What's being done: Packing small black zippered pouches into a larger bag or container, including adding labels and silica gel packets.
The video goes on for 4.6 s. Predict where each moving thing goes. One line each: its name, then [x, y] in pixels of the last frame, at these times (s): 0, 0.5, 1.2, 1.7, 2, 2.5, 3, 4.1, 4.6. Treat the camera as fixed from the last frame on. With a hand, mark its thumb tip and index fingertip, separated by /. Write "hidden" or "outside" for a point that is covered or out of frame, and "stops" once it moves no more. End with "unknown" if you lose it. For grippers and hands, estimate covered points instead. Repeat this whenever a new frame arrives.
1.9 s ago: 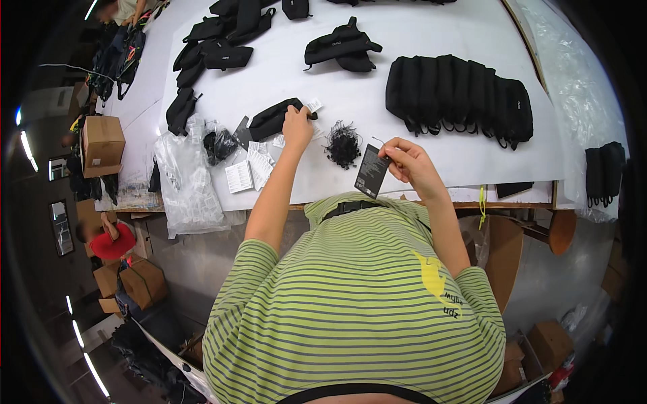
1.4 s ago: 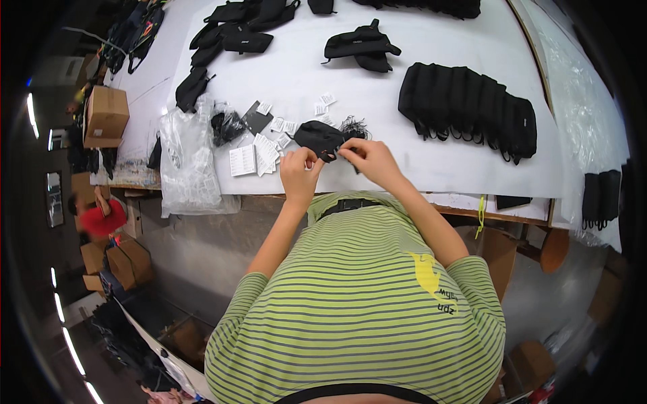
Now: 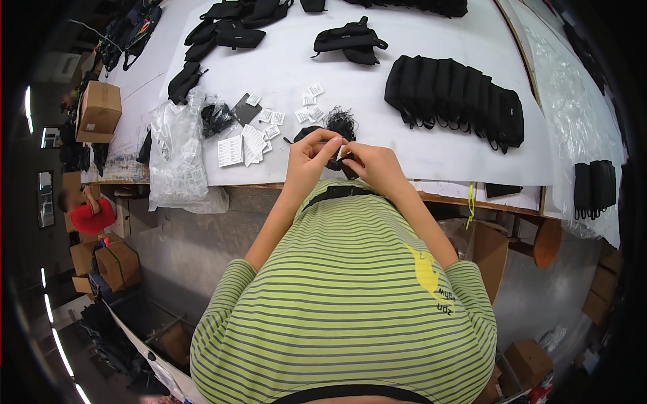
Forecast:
black zippered pouch: [314, 139] [314, 139] [314, 139] [314, 139] [314, 139] [333, 136] [342, 137] [351, 167] [327, 169]
black and white hang tags on a string: [350, 172] [345, 173] [356, 167] [359, 169] [359, 173] hidden hidden hidden [399, 167]
left hand: [338, 141]/[340, 142] [335, 140]/[338, 142] [341, 157]/[339, 160] [342, 162]/[338, 162] [335, 164]/[334, 157] [311, 142]/[313, 134] [340, 146]/[336, 133] [336, 182]/[334, 169] [315, 195]/[322, 184]
right hand: [347, 166]/[348, 156] [340, 164]/[342, 158] [348, 150]/[345, 152] [348, 154]/[346, 156] [346, 159]/[345, 160] [368, 145]/[365, 147] [370, 138]/[366, 131] [381, 150]/[371, 138] [393, 183]/[399, 162]

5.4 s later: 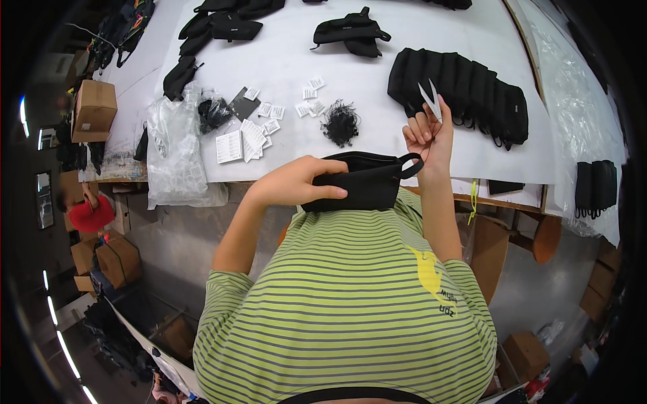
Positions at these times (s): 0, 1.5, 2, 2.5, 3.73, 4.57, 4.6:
black zippered pouch: [354, 183] [370, 154] [356, 118] [344, 109] [337, 109] [399, 136] [404, 135]
left hand: [345, 197]/[343, 183] [309, 97]/[302, 95] [337, 108]/[322, 84] [331, 99]/[341, 95] [334, 85]/[344, 91] [356, 136]/[358, 120] [357, 133]/[359, 118]
right hand: [441, 99]/[427, 110] [400, 172]/[409, 165] [385, 146]/[393, 138] [408, 126]/[403, 138] [373, 156]/[377, 149] [426, 149]/[422, 130] [435, 145]/[432, 127]

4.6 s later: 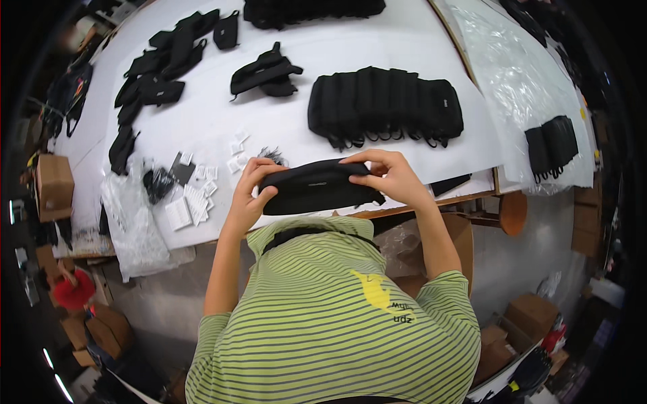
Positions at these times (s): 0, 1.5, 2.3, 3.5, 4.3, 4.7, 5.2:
black zippered pouch: [315, 187] [448, 108] stops
black and white hang tags on a string: hidden [179, 170] [179, 170] [280, 209] [290, 207] [307, 162] [307, 166]
left hand: [279, 188]/[279, 172] [245, 166]/[240, 173] [186, 204]/[185, 204] [274, 198]/[273, 185] [287, 183]/[288, 180] [290, 102]/[292, 94] [288, 104]/[288, 96]
right hand: [358, 179]/[351, 161] [251, 173]/[253, 171] [320, 176]/[319, 181] [285, 192]/[290, 193] [296, 179]/[296, 184] [331, 149]/[327, 157] [329, 154]/[324, 159]

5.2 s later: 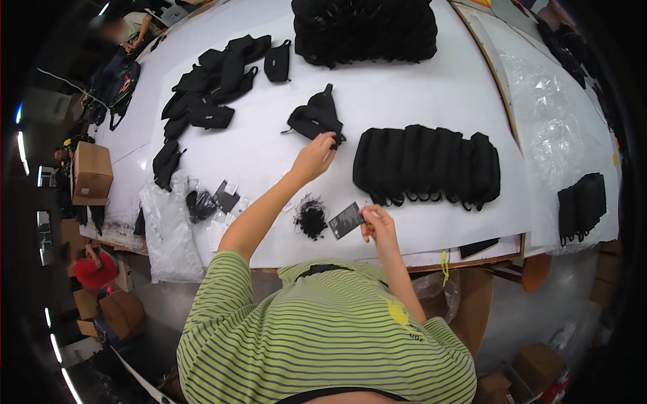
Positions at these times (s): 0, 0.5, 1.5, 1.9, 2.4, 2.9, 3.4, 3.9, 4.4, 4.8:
black zippered pouch: [314, 121] [322, 209] [313, 244] [313, 244] [313, 244] [313, 244] [313, 244] [327, 221] [326, 270] [318, 281]
black and white hang tags on a string: [346, 220] [341, 238] [342, 248] [349, 262] [348, 262] [347, 264] [348, 266] [368, 258] [394, 298] [386, 305]
left hand: [333, 152]/[334, 144] [321, 225]/[329, 217] [312, 236]/[317, 234] [336, 249]/[337, 246] [338, 252]/[336, 251] [336, 252]/[336, 253] [337, 254]/[334, 256] [343, 264]/[343, 256] [324, 258]/[323, 256] [320, 266]/[320, 262]
right hand: [367, 210]/[362, 214] [335, 226]/[336, 225] [348, 239]/[349, 237] [347, 239]/[344, 235] [346, 239]/[344, 235] [342, 242]/[342, 238] [338, 242]/[339, 241] [338, 226]/[344, 217] [352, 253]/[355, 246] [348, 267]/[350, 261]

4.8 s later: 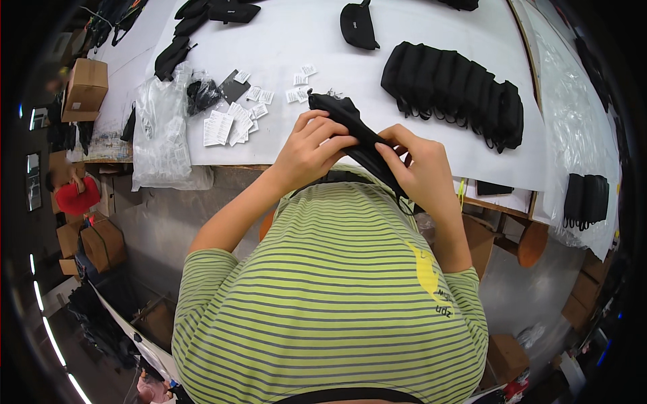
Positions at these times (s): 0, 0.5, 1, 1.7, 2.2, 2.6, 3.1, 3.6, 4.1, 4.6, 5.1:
black zippered pouch: [359, 139] [351, 145] [326, 154] [314, 128] [355, 159] [363, 181] [364, 183] [368, 160] [361, 155] [365, 147] [356, 108]
black and white hang tags on a string: [418, 207] [401, 186] [410, 169] [421, 149] [452, 89] [437, 100] [425, 122] [408, 106] hidden hidden hidden
left hand: [344, 149]/[348, 141] [328, 174]/[338, 162] [309, 179]/[308, 164] [303, 154]/[293, 140] [336, 170]/[329, 159] [348, 192]/[344, 177] [348, 194]/[344, 181] [345, 169]/[346, 155] [344, 115]/[343, 113] [307, 91]/[300, 86] [333, 107]/[307, 65]
right hand: [383, 147]/[385, 142] [380, 124]/[379, 117] [361, 187]/[357, 149] [402, 163]/[406, 133] [450, 94]/[451, 90] [444, 105]/[426, 100] [430, 123]/[415, 126] [412, 117]/[422, 136] [377, 169]/[384, 157] [388, 166]/[395, 158] [387, 139]/[391, 129]

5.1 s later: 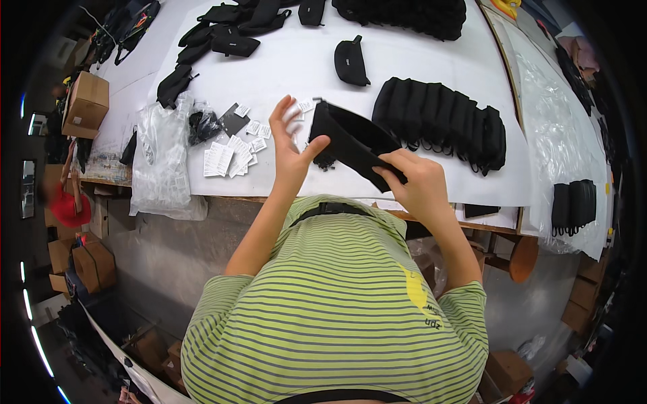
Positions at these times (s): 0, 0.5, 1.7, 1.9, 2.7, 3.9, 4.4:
black zippered pouch: [356, 144] [336, 144] [338, 144] [372, 155] [466, 115] [494, 136] [497, 140]
thin black tag string: hidden hidden hidden hidden hidden [302, 155] [333, 136]
left hand: [333, 143]/[309, 103] [336, 134]/[339, 126] [318, 124]/[329, 125] [325, 143]/[329, 137] [347, 144]/[354, 138] [302, 156]/[298, 156] [327, 136]/[323, 138]
right hand: [380, 171]/[384, 162] [389, 156]/[377, 166] [358, 186]/[350, 150] [374, 177]/[366, 149] [471, 147]/[478, 138] [482, 152]/[498, 149] [344, 133]/[334, 126]

